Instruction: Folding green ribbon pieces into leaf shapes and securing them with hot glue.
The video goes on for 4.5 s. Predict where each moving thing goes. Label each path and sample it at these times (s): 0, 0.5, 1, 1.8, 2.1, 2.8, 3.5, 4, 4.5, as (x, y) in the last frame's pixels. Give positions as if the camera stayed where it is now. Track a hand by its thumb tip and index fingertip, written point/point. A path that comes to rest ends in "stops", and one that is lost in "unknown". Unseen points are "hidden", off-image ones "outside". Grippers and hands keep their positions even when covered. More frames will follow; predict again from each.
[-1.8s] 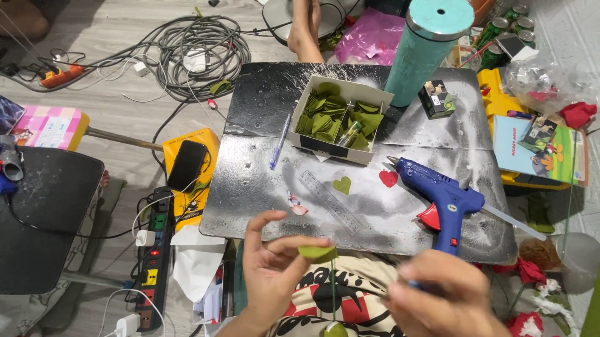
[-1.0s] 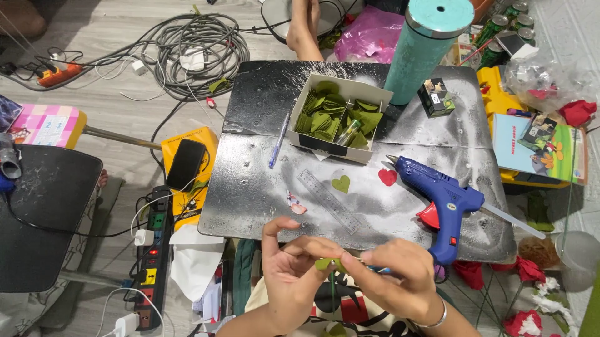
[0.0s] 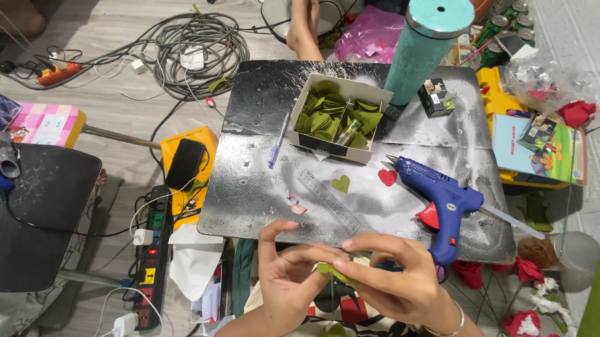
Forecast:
green ribbon petal: (333, 272) (331, 267) (337, 269) (345, 270) (343, 264) (336, 272) (358, 277) (351, 274) (353, 272)
blue-handled scissors: (384, 268) (380, 263) (421, 284) (411, 263) (413, 271) (378, 217) (389, 216) stops
left hand: (329, 268)/(295, 229) (331, 263)/(293, 235) (335, 271)/(290, 233) (332, 272)/(283, 237) (333, 266)/(285, 222) (319, 256)/(310, 226) (330, 320)/(339, 270) (346, 285)/(337, 276) (347, 282)/(340, 275)
right hand: (353, 275)/(341, 262) (356, 265)/(369, 270) (374, 296)/(358, 271) (371, 274)/(342, 256) (385, 278)/(346, 257) (358, 218)/(350, 200) (369, 290)/(363, 285) (362, 288)/(364, 276) (360, 284)/(366, 277)

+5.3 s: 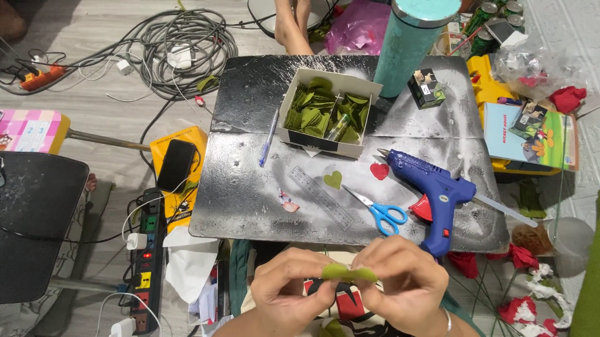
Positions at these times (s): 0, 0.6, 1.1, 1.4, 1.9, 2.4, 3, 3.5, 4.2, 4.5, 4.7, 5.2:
green ribbon petal: (349, 272) (349, 273) (320, 259) (294, 249) (310, 279) (309, 291) (284, 289) (321, 297) (249, 252) (213, 241) (185, 260) (306, 242)
green bud on wire stem: (331, 328) (331, 328) (331, 328) (310, 325) (334, 295) (334, 293) (341, 317) (344, 306) (483, 225) (524, 125) (343, 230) (372, 279)
left hand: (339, 280)/(330, 274) (339, 271)/(331, 269) (310, 258)/(303, 255) (287, 252)/(281, 249) (308, 291)/(295, 281) (295, 322)/(303, 279) (286, 299)/(281, 286) (308, 334)/(309, 299) (248, 276)/(236, 253) (201, 261)/(197, 251) (171, 283)/(175, 257) (291, 272)/(301, 241)
right hand: (354, 278)/(368, 274) (355, 280)/(364, 269) (326, 280)/(312, 275) (318, 286)/(311, 285) (335, 290)/(324, 283) (327, 288)/(323, 283) (321, 306)/(316, 287) (333, 302)/(331, 290) (443, 251)/(381, 237) (345, 179)/(373, 184) (304, 256)/(326, 241) (349, 305)/(366, 301)

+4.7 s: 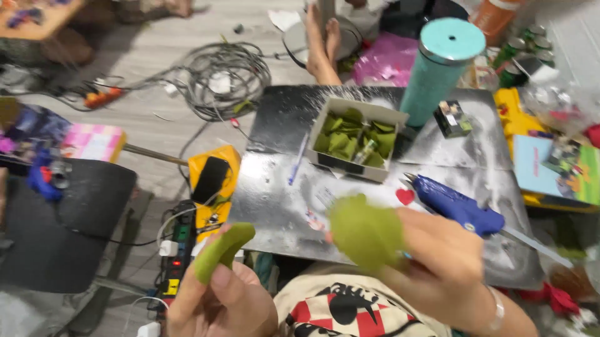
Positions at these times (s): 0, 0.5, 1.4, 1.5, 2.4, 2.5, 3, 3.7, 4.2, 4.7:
green ribbon petal: (222, 250) (331, 242) (368, 288) (370, 297) (343, 296) (340, 294) (353, 285) (348, 262) (336, 274) (335, 270)
green bud on wire stem: (366, 234) (387, 288) (389, 299) (391, 302) (368, 288) (366, 289) (371, 284) (363, 263) (353, 271) (357, 275)
left hand: (213, 268)/(212, 247) (316, 270)/(328, 241) outside/(354, 283) (357, 331)/(351, 308) (340, 297)/(344, 283) (336, 292)/(343, 279) (345, 295)/(354, 274) (348, 280)/(348, 242) (340, 285)/(341, 253) (337, 289)/(342, 249)
right hand: (333, 252)/(354, 239) (367, 307)/(383, 305) (381, 298)/(386, 305) (381, 300)/(388, 307) (368, 293)/(382, 304) (365, 290)/(383, 306) (365, 288)/(376, 300) (359, 288)/(376, 302) (370, 297)/(359, 296) (374, 289)/(372, 278)

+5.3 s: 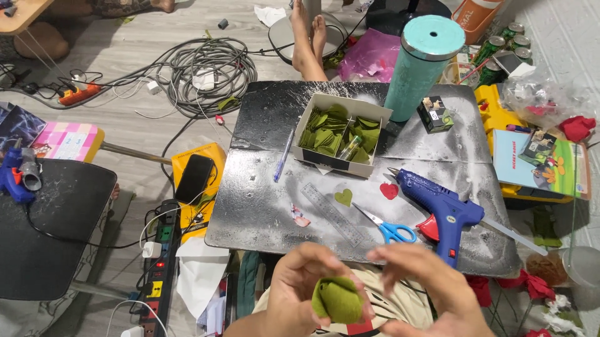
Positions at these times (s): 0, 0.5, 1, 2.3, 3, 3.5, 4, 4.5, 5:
green ribbon petal: (322, 299) (323, 303) (321, 294) (324, 290) (326, 296) (325, 294) (328, 292) (335, 292) (339, 292)
green bud on wire stem: (342, 301) (345, 306) (347, 299) (351, 289) (353, 298) (354, 293) (350, 294) stops
left hand: (329, 323)/(335, 268) (334, 326)/(328, 284) (335, 315)/(310, 288) (328, 305)/(318, 298) (327, 317)/(318, 309) (326, 301)/(320, 303) (334, 305)/(327, 298) (364, 321)/(326, 286) (356, 313)/(330, 281)
right hand: (381, 321)/(372, 257) (362, 329)/(358, 286) (360, 322)/(363, 285) (347, 316)/(365, 268) (351, 328)/(365, 275) (352, 318)/(370, 272) (344, 313)/(358, 281) (346, 310)/(370, 301) (356, 309)/(367, 303)

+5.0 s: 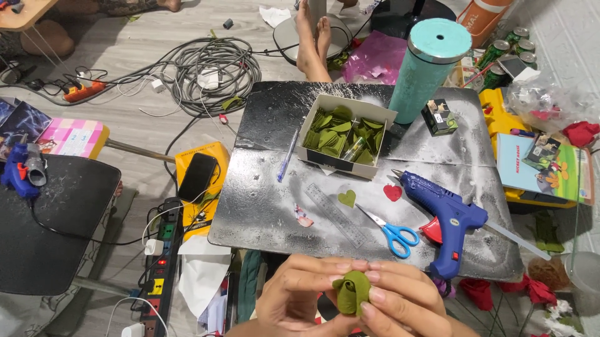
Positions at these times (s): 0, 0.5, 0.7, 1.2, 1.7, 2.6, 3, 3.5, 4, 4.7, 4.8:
green ribbon petal: (345, 293) (343, 308) (344, 312) (344, 311) (345, 299) (347, 310) (340, 283) (338, 269) (336, 268) (344, 261) (345, 260)
green bud on wire stem: (353, 292) (349, 306) (351, 310) (350, 309) (348, 298) (337, 311) (329, 286) (327, 273) (328, 276) (337, 282) (337, 282)
blue hot glue gun: (448, 211) (448, 211) (448, 211) (448, 211) (448, 211) (448, 211) (448, 211) (460, 206) (531, 269) (426, 314) (423, 310)
left hand: (363, 314)/(337, 281) (353, 333)/(331, 286) (344, 331)/(334, 296) (349, 330)/(332, 289) (358, 332)/(330, 282) (346, 326)/(337, 289) (344, 314)/(319, 268) (341, 296)/(319, 262) (347, 296)/(314, 264) (352, 304)/(324, 266) (352, 306)/(323, 267)
right hand: (360, 311)/(372, 305) (376, 331)/(373, 319) (374, 332)/(379, 314) (374, 334)/(372, 314) (368, 316)/(370, 303) (363, 325)/(368, 308) (425, 241)/(432, 228) (455, 246)/(464, 245) (480, 297)/(466, 282) (456, 336)/(429, 314) (453, 332)/(427, 313)

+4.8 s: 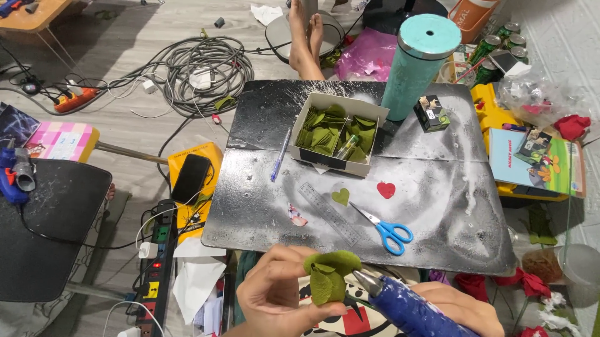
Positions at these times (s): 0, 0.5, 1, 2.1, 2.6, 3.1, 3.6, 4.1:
green ribbon petal: (335, 262) (337, 260) (335, 256) (331, 269) (332, 276) (341, 285) (343, 291) (342, 290)
green bud on wire stem: (326, 286) (330, 287) (329, 285) (319, 283) (320, 291) (329, 299) (332, 306) (331, 303)
blue hot glue gun: (414, 310) (412, 307) (408, 304) (396, 306) (467, 203) (452, 208) stops
left hand: (342, 309)/(312, 270) (344, 312)/(315, 274) (345, 311)/(313, 275) (332, 303)/(309, 263) (333, 313)/(311, 269) (342, 323)/(317, 278) (345, 327)/(321, 281) (346, 324)/(320, 283)
right hand: (445, 330)/(420, 312) (436, 328)/(416, 311) (429, 326)/(411, 312) (422, 324)/(410, 326) (460, 213)/(447, 216) (442, 248)/(444, 243) (365, 299)/(367, 287) (360, 302)/(364, 297)

